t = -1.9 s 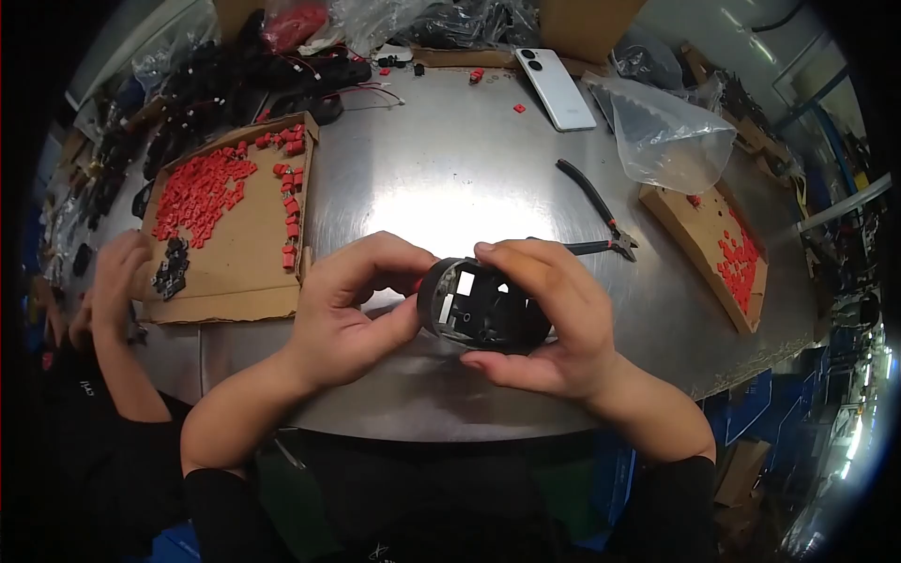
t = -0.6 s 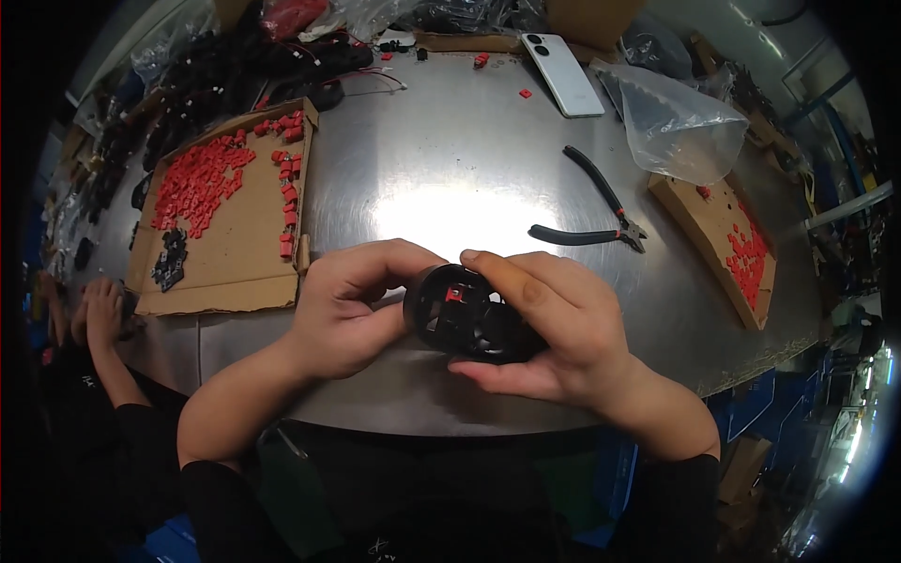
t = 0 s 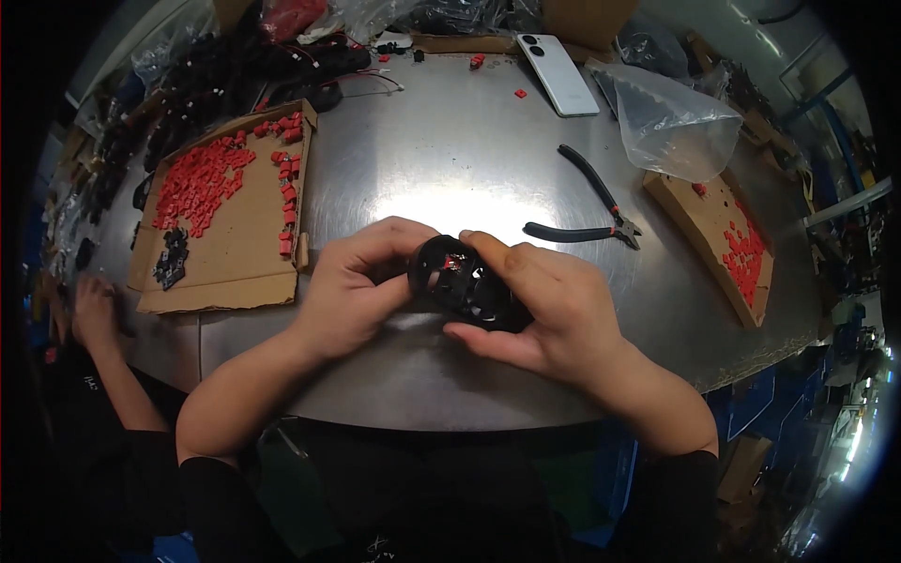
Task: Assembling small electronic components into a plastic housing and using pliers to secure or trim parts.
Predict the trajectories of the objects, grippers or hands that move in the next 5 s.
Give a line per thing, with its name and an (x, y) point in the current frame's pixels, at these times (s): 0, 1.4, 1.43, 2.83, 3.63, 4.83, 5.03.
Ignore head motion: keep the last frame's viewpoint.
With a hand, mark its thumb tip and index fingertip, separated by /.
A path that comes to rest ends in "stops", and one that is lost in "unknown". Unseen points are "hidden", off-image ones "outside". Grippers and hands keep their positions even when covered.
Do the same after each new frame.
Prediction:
black oval fan housing with red wire: (472, 286) (471, 312) (473, 313) (475, 309) (489, 307) (470, 305) (470, 304)
red push-button switch: (449, 263) (455, 297) (457, 298) hidden (460, 294) hidden hidden
small flat red retaining clip: hidden hidden hidden hidden (524, 193) (463, 291) (463, 289)
left hand: (428, 277)/(443, 252) (442, 341)/(446, 276) (444, 341)/(447, 278) (477, 328)/(501, 260) (466, 332)/(460, 275) (457, 340)/(449, 285) (459, 340)/(450, 284)
right hand: (460, 334)/(472, 236) (481, 339)/(468, 270) (483, 342)/(469, 272) (267, 216)/(269, 204) (523, 196)/(522, 182) (483, 307)/(470, 291) (486, 304)/(474, 288)

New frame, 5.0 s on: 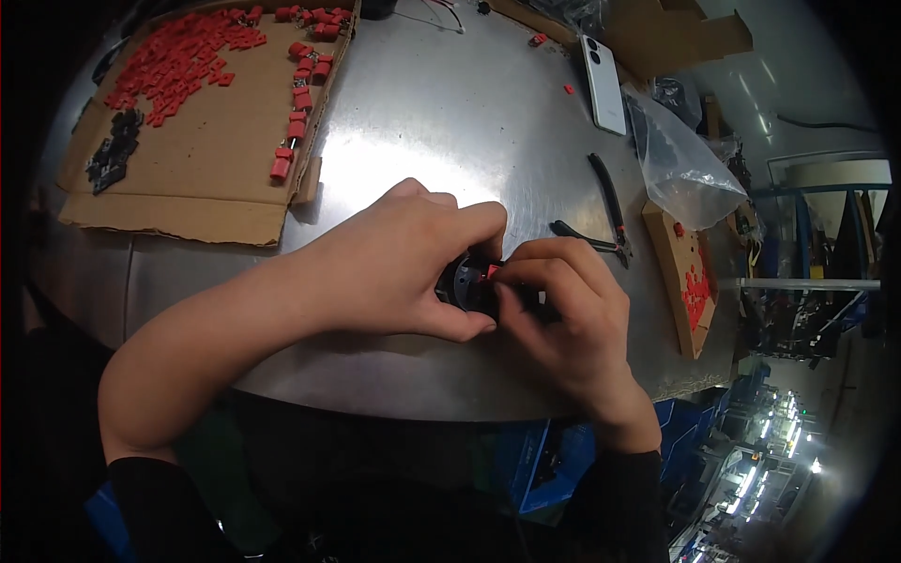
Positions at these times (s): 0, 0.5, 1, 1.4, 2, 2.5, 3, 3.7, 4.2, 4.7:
black oval fan housing with red wire: (496, 289) (495, 287) (497, 288) (498, 290) (512, 299) (508, 292) (503, 289) (494, 290) (496, 290) (508, 291)
black-handled cutting pliers: (610, 228) (610, 228) (610, 228) (610, 228) (610, 228) (655, 184) (549, 275) (506, 272) (531, 258) (640, 255)
left hand: (472, 325)/(477, 262) (476, 323)/(474, 262) (479, 324)/(478, 260) (482, 323)/(480, 259) (479, 326)/(478, 261) (473, 316)/(471, 254) (485, 319)/(481, 258) stops
right hand: (510, 292)/(512, 275) (508, 293)/(515, 281) (510, 294)/(514, 280) (515, 298)/(513, 275) (615, 248)/(626, 167) (658, 189)/(658, 125) (631, 361)/(619, 163) (577, 309)/(551, 209) (674, 337)/(580, 96) (840, 326)/(700, 102)

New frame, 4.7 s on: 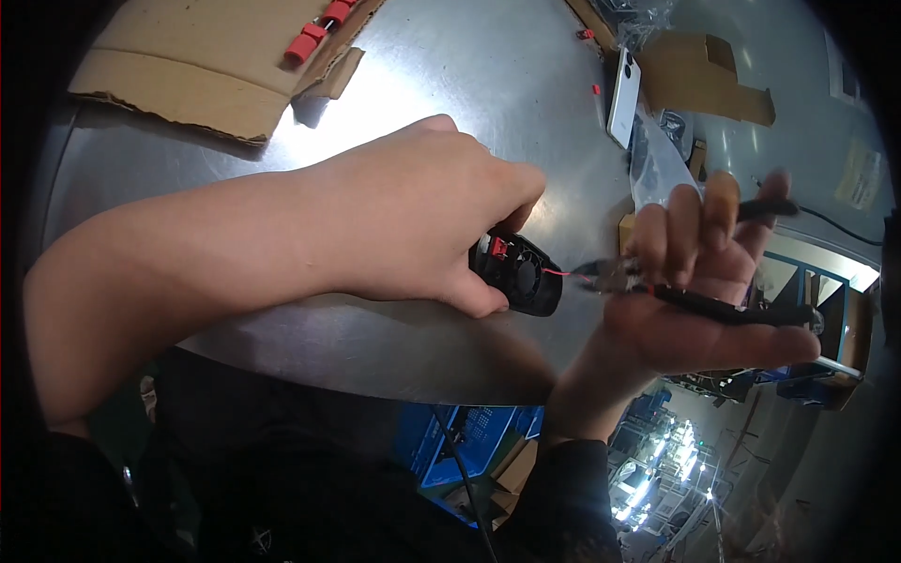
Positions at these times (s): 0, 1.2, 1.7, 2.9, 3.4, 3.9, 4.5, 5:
black oval fan housing with red wire: (517, 270) (521, 271) (515, 272) (513, 268) (501, 259) (464, 235) (518, 227) (444, 237)
black-handled cutting pliers: (676, 274) (631, 271) (658, 311) (668, 371) (641, 366) (646, 274) (600, 215) (568, 226)
red push-button switch: hidden hidden hidden hidden hidden hidden (528, 176) (489, 241)
left hand: (485, 295)/(488, 229) (483, 290)/(494, 228) (476, 288)/(489, 227) (475, 291)/(487, 221) (480, 292)/(489, 220) (454, 272)/(481, 218) (530, 218)/(540, 153) (564, 165)/(528, 171)
right hand: (810, 375)/(775, 178) (783, 391)/(742, 197) (772, 366)/(688, 294) (702, 469)/(702, 331) (659, 464)/(648, 317) (663, 325)/(588, 218) (556, 206)/(576, 188) (544, 239)/(533, 167)

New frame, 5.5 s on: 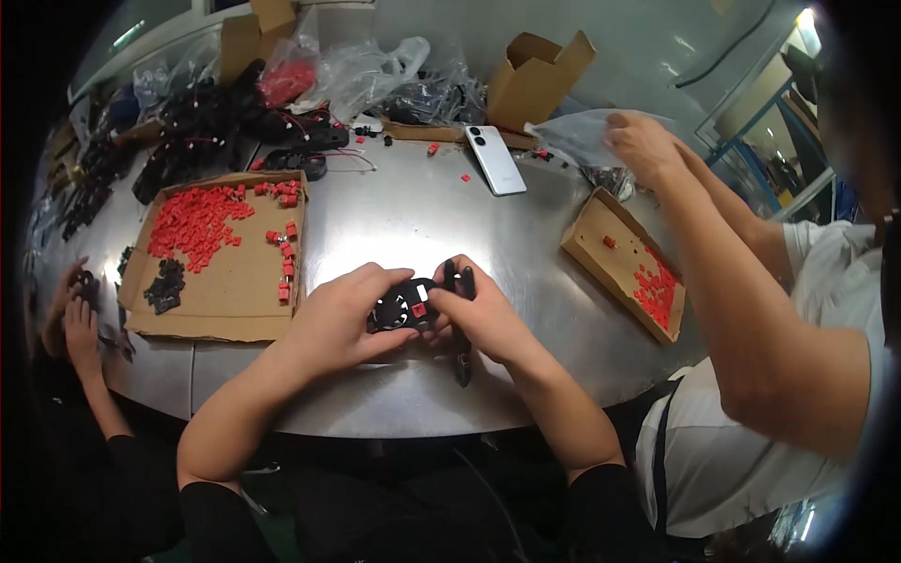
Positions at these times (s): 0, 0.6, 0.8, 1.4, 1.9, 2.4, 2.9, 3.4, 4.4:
black oval fan housing with red wire: (403, 305) (421, 333) (425, 334) (425, 336) (433, 337) (434, 338) (438, 360) (424, 359) (441, 339)
black-handled cutting pliers: (459, 317) (470, 316) (458, 314) (444, 317) (454, 322) (441, 317) (471, 290) (450, 352) (460, 331)
left hand: (402, 333)/(405, 266) (427, 356)/(420, 311) (429, 358)/(422, 312) (427, 359)/(417, 315) (429, 358)/(416, 314) (429, 361)/(416, 317) (428, 371)/(426, 337) (426, 365)/(424, 334) (435, 360)/(426, 314)
right hand: (435, 289)/(438, 277) (546, 333)/(489, 261) (524, 321)/(475, 258) (494, 319)/(446, 270) (555, 359)/(461, 279) (463, 304)/(446, 271) (501, 303)/(454, 329) (485, 365)/(436, 386) (539, 383)/(471, 284)

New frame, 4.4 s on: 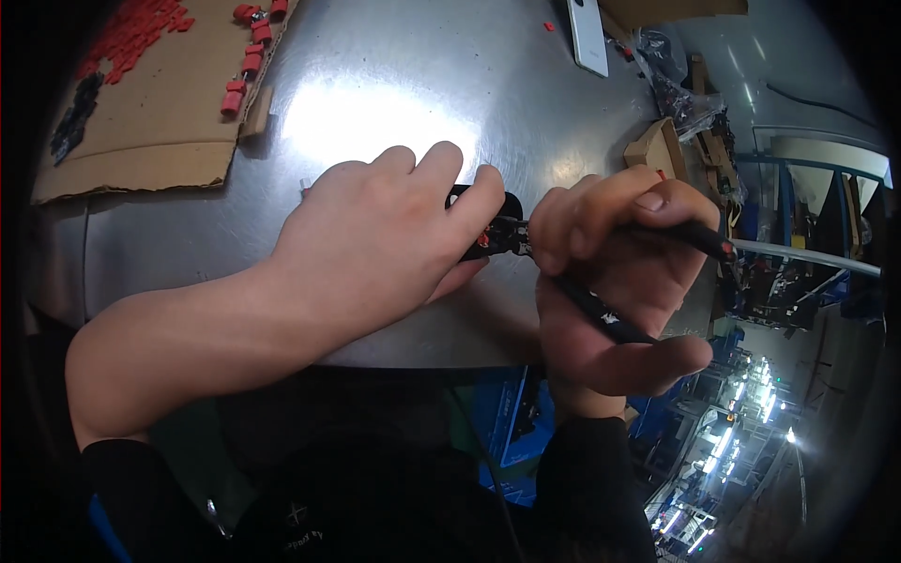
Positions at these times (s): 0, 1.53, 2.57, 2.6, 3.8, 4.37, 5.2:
black oval fan housing with red wire: (479, 228) (489, 240) (477, 222) (480, 224) (468, 237) (470, 236) (457, 230)
black-handled cutting pliers: (598, 270) (614, 301) (591, 293) (598, 295) (656, 273) (633, 295) (632, 266)
left hand: (456, 254)/(470, 184) (447, 271)/(493, 187) (443, 264)/(462, 177) (445, 266)/(464, 179) (455, 270)/(472, 182) (459, 269)/(465, 183) (454, 270)/(457, 174)
right hand: (710, 421)/(648, 198) (697, 437)/(639, 263) (689, 416)/(633, 286) (700, 413)/(639, 283) (770, 325)/(644, 172) (741, 332)/(631, 236) (720, 306)/(632, 174)

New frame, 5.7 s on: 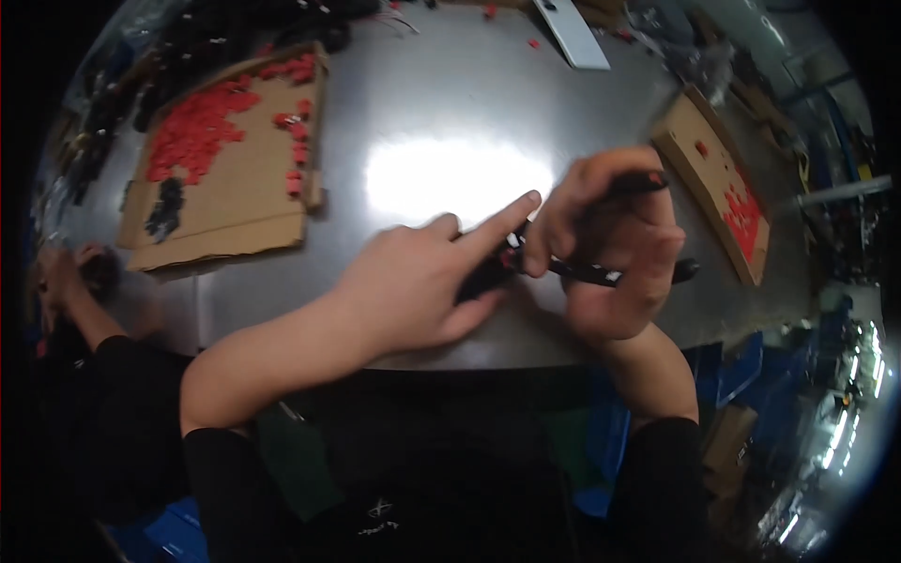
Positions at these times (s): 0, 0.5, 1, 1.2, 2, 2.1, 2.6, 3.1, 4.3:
black oval fan housing with red wire: (493, 267) (497, 269) (496, 273) (495, 279) (327, 88) (224, 67) hidden hidden hidden
black-handled cutting pliers: (591, 246) (599, 254) (616, 242) (607, 257) (600, 162) (604, 165) (591, 159) (591, 161) (610, 169)
black oval fan housing with red wire: hidden hidden hidden hidden (324, 39) (324, 39) (324, 39) (386, 39) (401, 232)
left hand: (497, 297)/(525, 201) (502, 297)/(519, 203) (498, 301)/(517, 206) (486, 309)/(500, 235) (342, 119)/(323, 77) (228, 84)/(221, 80) (224, 68)/(222, 56) (415, 52)/(372, 13) (323, 64)/(325, 48)
right hand: (701, 241)/(579, 180) (704, 260)/(573, 175) (776, 239)/(635, 141) (772, 258)/(614, 157) (664, 119)/(617, 104) (657, 114)/(608, 101) (643, 101)/(592, 93) (640, 102)/(589, 95) (440, 268)/(420, 183)

